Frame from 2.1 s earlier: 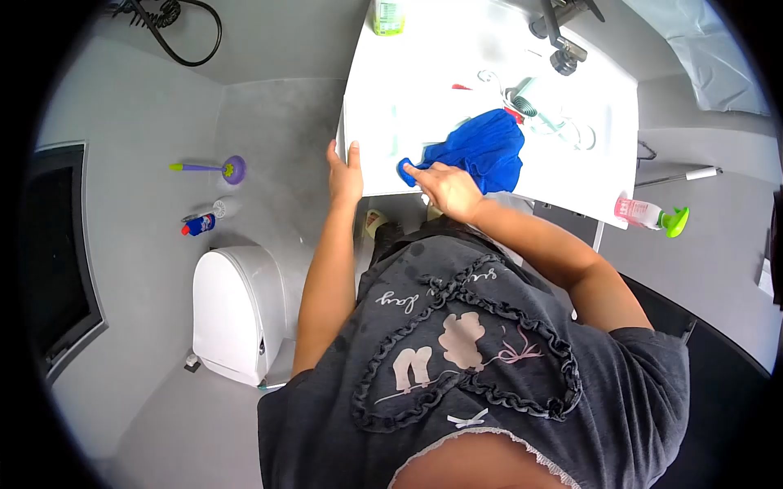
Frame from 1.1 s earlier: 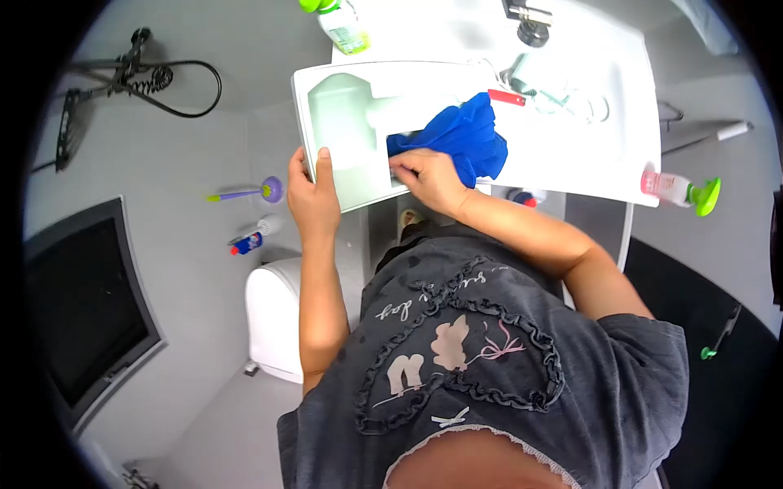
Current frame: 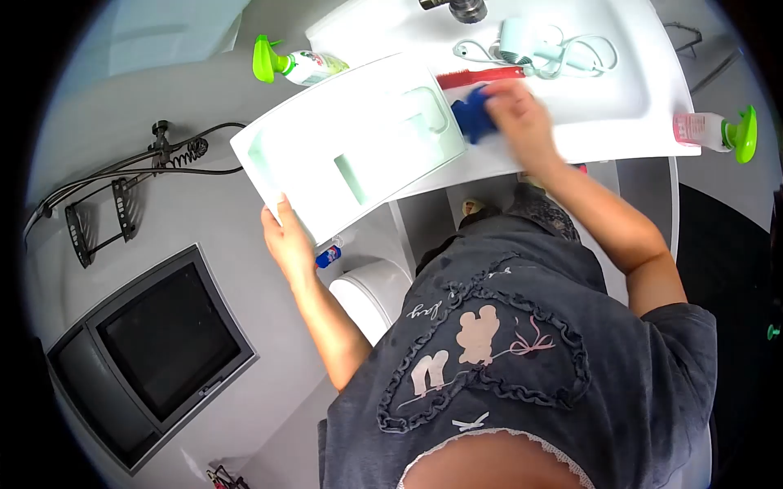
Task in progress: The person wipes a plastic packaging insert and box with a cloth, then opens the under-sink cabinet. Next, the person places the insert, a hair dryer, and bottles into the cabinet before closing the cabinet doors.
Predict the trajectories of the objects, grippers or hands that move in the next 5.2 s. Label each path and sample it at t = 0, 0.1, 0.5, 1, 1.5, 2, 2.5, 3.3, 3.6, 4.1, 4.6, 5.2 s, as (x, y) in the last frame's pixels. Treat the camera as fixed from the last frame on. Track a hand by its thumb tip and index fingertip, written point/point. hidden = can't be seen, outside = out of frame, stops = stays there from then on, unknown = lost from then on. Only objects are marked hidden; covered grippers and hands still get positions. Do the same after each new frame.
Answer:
pale green box with molded plastic insert: (349, 144) (358, 149) (354, 159) (356, 177) (355, 173) (353, 172) (347, 177) (350, 176) (360, 193) (379, 190) (389, 181) (360, 188)
blue cloth: (475, 115) (474, 106) (462, 114) (469, 122) (458, 119) (459, 113) (444, 139) (438, 148) (453, 109) (439, 111) (438, 110) (394, 122)
left hand: (277, 196)/(280, 196) (289, 192)/(287, 194) (300, 206)/(289, 205) (312, 226)/(295, 221) (304, 227)/(290, 224) (299, 218)/(289, 218) (299, 224)/(290, 224) (303, 225)/(299, 225) (304, 241)/(309, 238) (328, 239)/(334, 237) (343, 228)/(351, 226) (391, 166)/(364, 142)
right hand: (489, 102)/(484, 93) (435, 143)/(427, 136) (421, 176)/(403, 156) (433, 186)/(417, 168) (451, 130)/(445, 119) (437, 131)/(427, 123) (395, 210)/(388, 190) (402, 233)/(372, 217) (475, 145)/(462, 117) (446, 139)/(443, 133) (414, 147)/(398, 145) (400, 145)/(384, 133)

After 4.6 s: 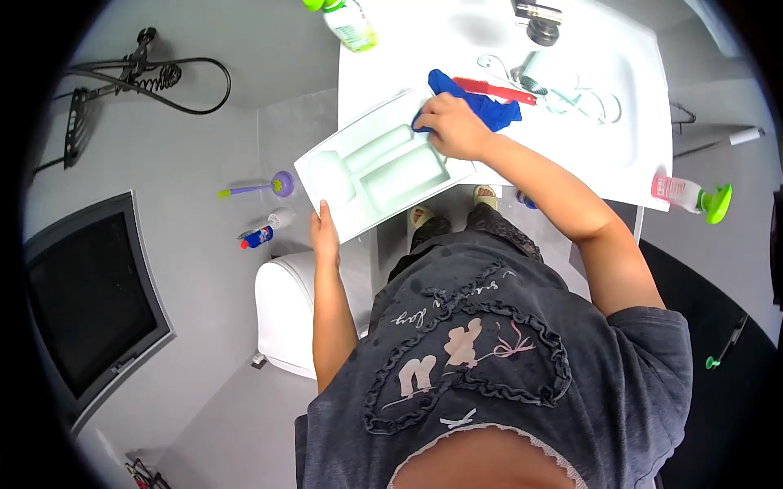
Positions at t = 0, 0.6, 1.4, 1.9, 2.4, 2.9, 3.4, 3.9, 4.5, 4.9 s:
blue cloth: (475, 106) (436, 101) (449, 116) (462, 111) (475, 115) (455, 111) (445, 101) (442, 96) (431, 91) (429, 90)
left hand: (321, 201)/(325, 202) (415, 145)/(398, 110) (402, 135)/(396, 133) (412, 135)/(398, 141) (461, 166)/(446, 161) (428, 139)/(412, 132) (416, 135)/(414, 128) (418, 146)/(411, 135) (415, 156)/(405, 145) (414, 156)/(405, 147)
right hand: (436, 133)/(420, 127) (432, 126)/(421, 108) (417, 111)/(422, 95) (417, 112)/(424, 92) (424, 110)/(429, 91) (449, 145)/(446, 125) (441, 136)/(426, 123) (428, 136)/(424, 130) (445, 127)/(437, 125) (439, 131)/(435, 130)

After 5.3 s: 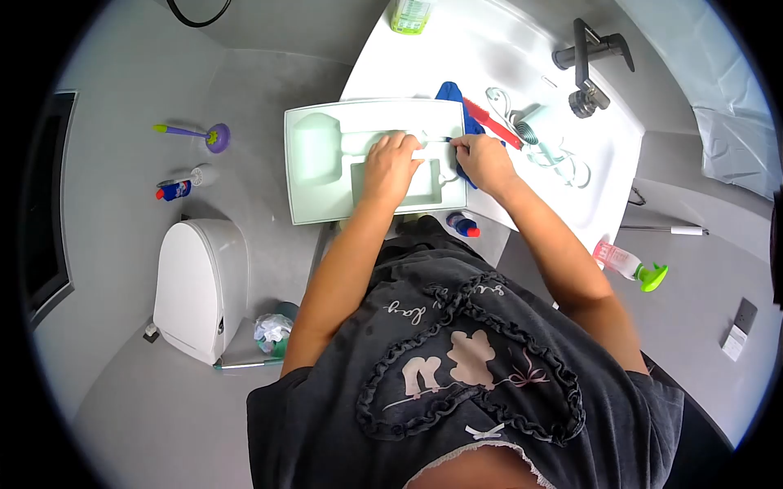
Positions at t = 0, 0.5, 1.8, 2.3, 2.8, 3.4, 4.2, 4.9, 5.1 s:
pale green box with molded plastic insert: (373, 160) (372, 160) (372, 159) (386, 159) (390, 163) (370, 150) (439, 153) (324, 140) (306, 208)
blue cloth: (465, 122) (472, 137) (478, 171) (488, 150) (500, 140) (485, 137) (506, 161) (510, 149) (527, 173)
left hand: (420, 162)/(416, 150) (419, 162)/(417, 149) (421, 159)/(420, 145) (422, 156)/(422, 142) (324, 148)/(261, 127) (301, 164)/(300, 166) (374, 187)/(342, 168) (307, 232)/(335, 217) (363, 250)/(418, 249)
right hand: (462, 151)/(457, 150) (465, 177)/(461, 174) (502, 194)/(499, 178) (470, 202)/(461, 189) (455, 114)/(457, 101) (433, 143)/(422, 135) (452, 197)/(441, 187) (541, 183)/(547, 164) (534, 213)/(542, 192)

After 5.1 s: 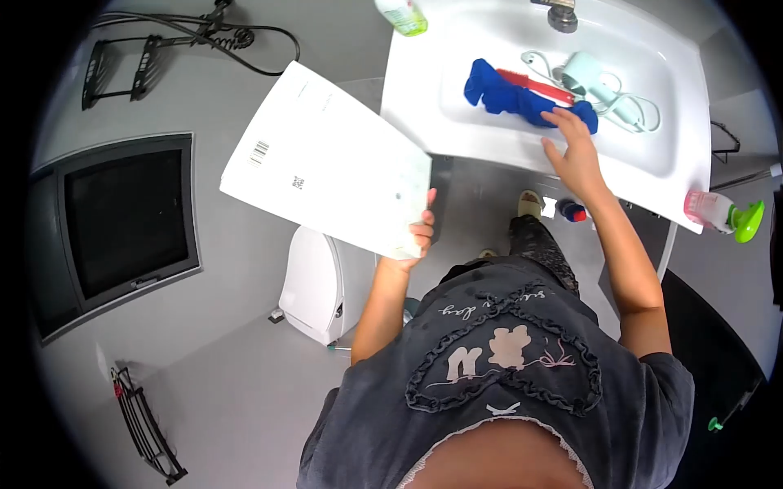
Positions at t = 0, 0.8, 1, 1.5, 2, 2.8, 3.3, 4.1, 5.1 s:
pale green box with molded plastic insert: (333, 165) (439, 118) (434, 108) (491, 131) (469, 134) (440, 154) (439, 138) (360, 52) (548, 116)
blue cloth: (520, 100) (520, 98) (534, 92) (513, 80) (513, 75) (495, 70) (501, 64) (499, 104) (479, 80)
left hand: (391, 198)/(435, 192) (464, 183)/(494, 186) (468, 170)/(493, 170) (492, 191)/(505, 188) (468, 189)/(481, 189) (443, 217)/(484, 238) (466, 201)/(510, 222) (424, 128)/(452, 125) (459, 147)/(470, 149)
right hand: (548, 140)/(547, 115) (550, 126)/(555, 114) (561, 124)/(555, 106) (508, 54)/(520, 35) (500, 56)/(523, 38) (478, 33)/(461, 37) (513, 42)/(498, 40) (477, 120)/(475, 96) (519, 106)/(493, 103)

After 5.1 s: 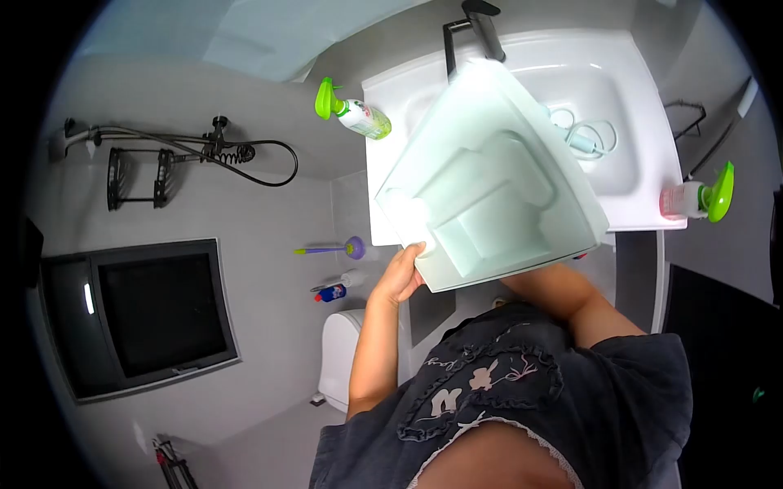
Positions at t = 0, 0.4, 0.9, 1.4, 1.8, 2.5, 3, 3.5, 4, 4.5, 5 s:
pale green box with molded plastic insert: (492, 189) (505, 233) (515, 260) (385, 271) (417, 288) (408, 290) (426, 285) (375, 277) (470, 351) (536, 310) (575, 229)
blue cloth: (435, 172) (433, 164) (455, 171) (484, 116) (454, 194) (451, 211) (424, 206) (477, 177) (472, 168) stops
left hand: (421, 242)/(435, 239) (420, 269)/(433, 268) (421, 260)/(434, 262) (352, 272)/(331, 265) (380, 265)/(361, 252) (406, 272)/(373, 233) (437, 267)/(392, 234) (315, 294)/(317, 286) (441, 336)/(446, 329) (526, 291)/(515, 293) (551, 304)/(549, 299)
right hand: (454, 197)/(439, 198) (546, 207)/(530, 211) (503, 171)/(488, 185) (441, 152)/(431, 138) (410, 197)/(421, 185) (440, 255)/(429, 223) (404, 262)/(386, 222) (456, 182)/(459, 163) (528, 383)/(559, 355) (564, 341)/(567, 338) (600, 246)/(603, 245)

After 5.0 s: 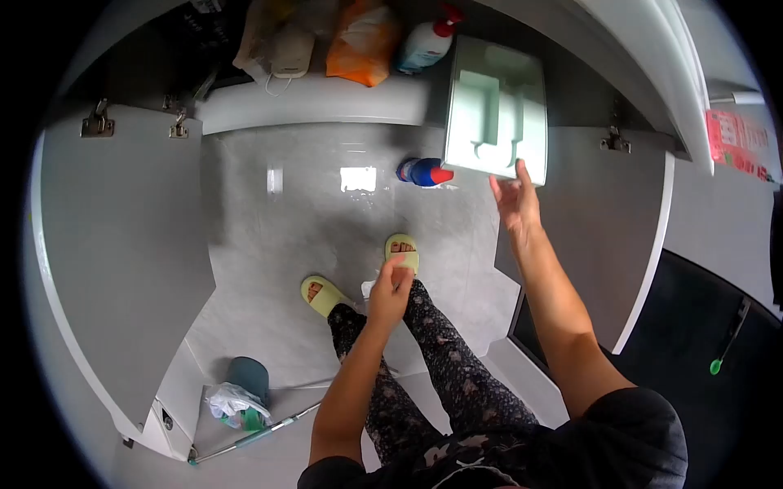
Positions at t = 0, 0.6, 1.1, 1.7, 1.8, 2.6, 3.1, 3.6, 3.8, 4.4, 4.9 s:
pale green box with molded plastic insert: (495, 112) (477, 56) (485, 63) stops
mint green hair dryer with cord: outside outside outside outside outside hidden (456, 247) (447, 257) (433, 217) (440, 206) (510, 105)
left hand: (411, 270)/(401, 256) (383, 320)/(375, 311) (388, 328)/(381, 319) (367, 396)/(355, 380) (354, 399)/(342, 385) (360, 403)/(355, 387) (357, 395)/(303, 356) (427, 253)/(400, 229) (422, 285)/(417, 274) (458, 241)/(443, 234) (514, 161)/(490, 142)
right hand: (519, 161)/(511, 162) (521, 92)/(510, 97) (498, 112)/(493, 114) outside outside unknown

